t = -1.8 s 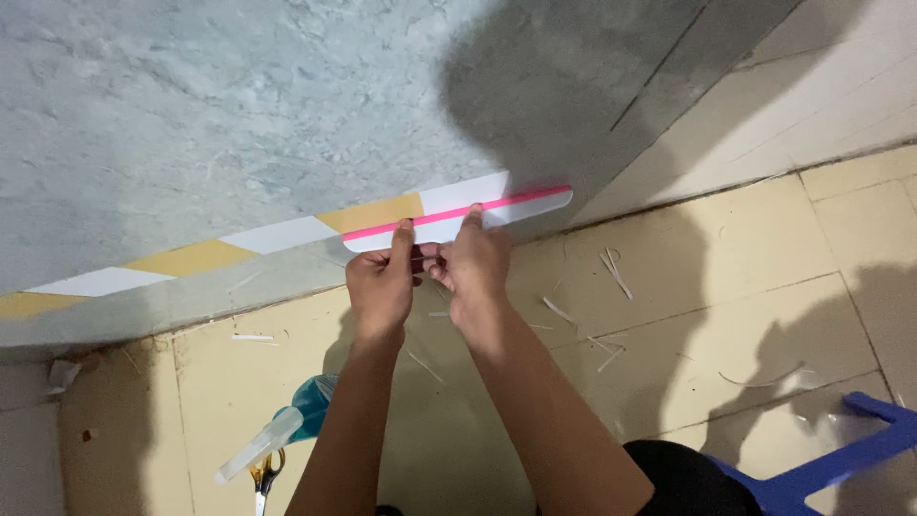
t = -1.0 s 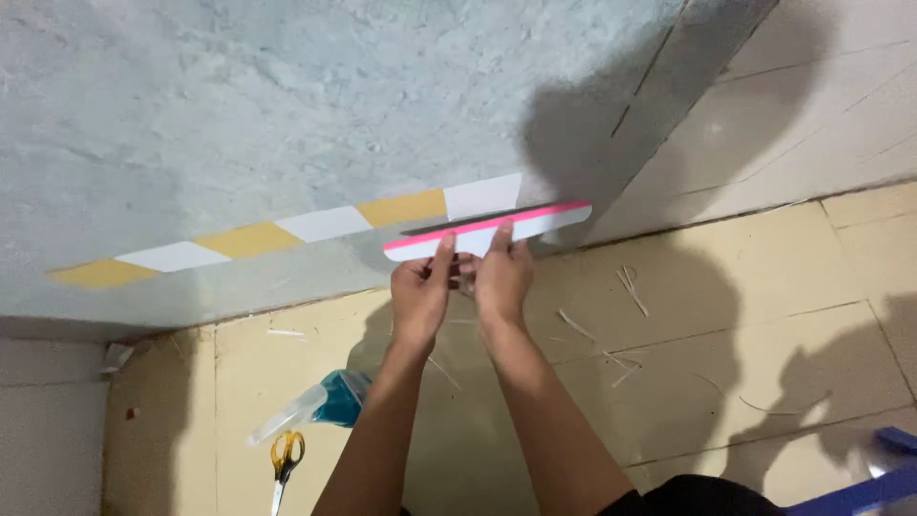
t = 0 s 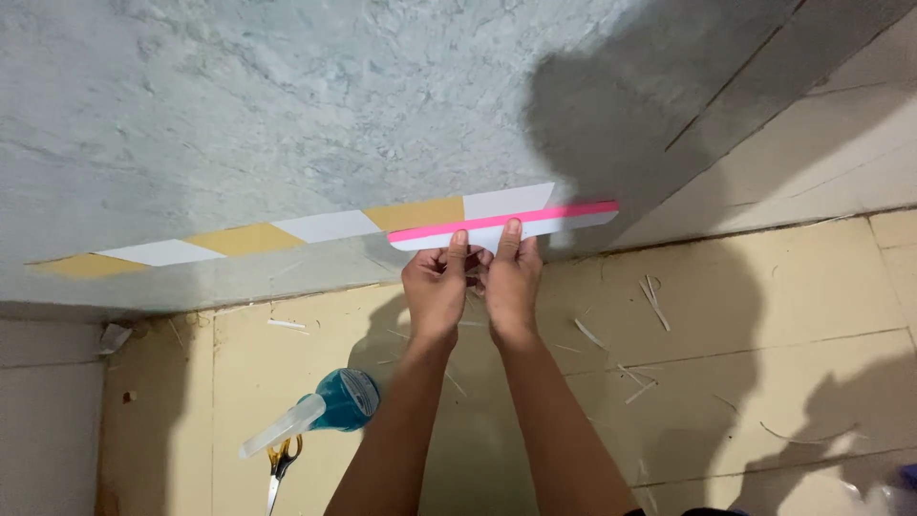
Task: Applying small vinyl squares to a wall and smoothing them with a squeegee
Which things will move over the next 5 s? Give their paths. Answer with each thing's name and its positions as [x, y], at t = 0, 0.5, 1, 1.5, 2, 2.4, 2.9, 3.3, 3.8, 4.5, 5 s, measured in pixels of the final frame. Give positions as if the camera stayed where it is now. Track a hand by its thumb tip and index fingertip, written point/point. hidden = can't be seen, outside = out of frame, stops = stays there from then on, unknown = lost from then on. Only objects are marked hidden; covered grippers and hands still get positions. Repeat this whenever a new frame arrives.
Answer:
white squeegee with pink blade: [502, 226] [498, 229] [499, 226] [491, 250] [499, 238] [475, 216] [470, 215] [468, 223] [499, 210] [482, 272] [449, 341]
left hand: [461, 231]/[477, 250] [458, 233]/[475, 251] [462, 226]/[479, 247] [462, 252]/[471, 275] [471, 240]/[477, 257] [466, 217]/[456, 229] [461, 218]/[451, 233] [451, 223]/[445, 245] [450, 221]/[457, 242] [462, 273]/[462, 291] [437, 337]/[430, 339]
right hand: [518, 225]/[496, 246] [514, 224]/[494, 244] [517, 222]/[492, 242] [513, 244]/[490, 263] [520, 226]/[505, 234] [494, 214]/[456, 222] [490, 212]/[452, 228] [483, 213]/[460, 244] [487, 205]/[491, 227] [495, 266]/[477, 294] [465, 378]/[472, 387]

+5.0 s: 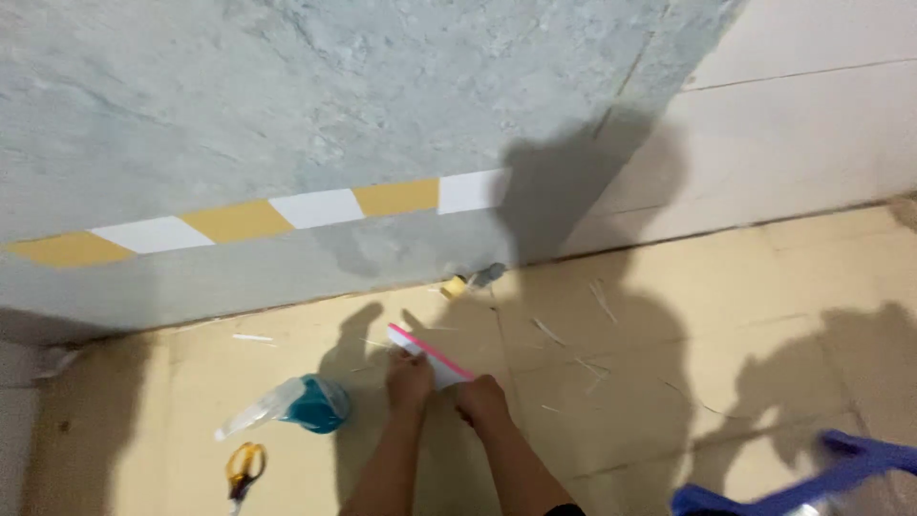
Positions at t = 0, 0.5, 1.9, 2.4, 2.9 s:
white squeegee with pink blade: [433, 358] [443, 378] [468, 385] stops
left hand: [421, 356]/[414, 358] [437, 358]/[408, 351] [584, 367]/[586, 350] [587, 370]/[588, 351] [579, 370]/[580, 349]
right hand: [450, 394]/[457, 403] [457, 487]/[450, 491] unknown

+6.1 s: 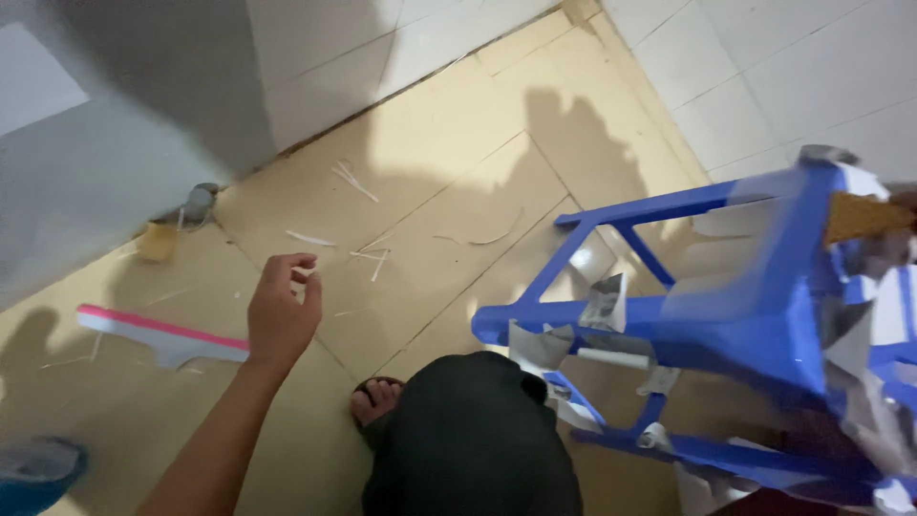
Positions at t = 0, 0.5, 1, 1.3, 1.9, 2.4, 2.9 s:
yellow vinyl piece with patterned back: hidden [848, 224] [865, 235] [859, 233] [843, 228] stops
silvery grey backing sheet: [877, 255] [877, 255] [877, 255] [877, 255] [855, 246] [844, 259] [848, 272]
left hand: [311, 279]/[307, 260] [320, 277]/[316, 255] [804, 250]/[835, 171] [886, 230]/[881, 199] [833, 207]/[839, 220] [820, 215]/[846, 217] [813, 206]/[821, 211]

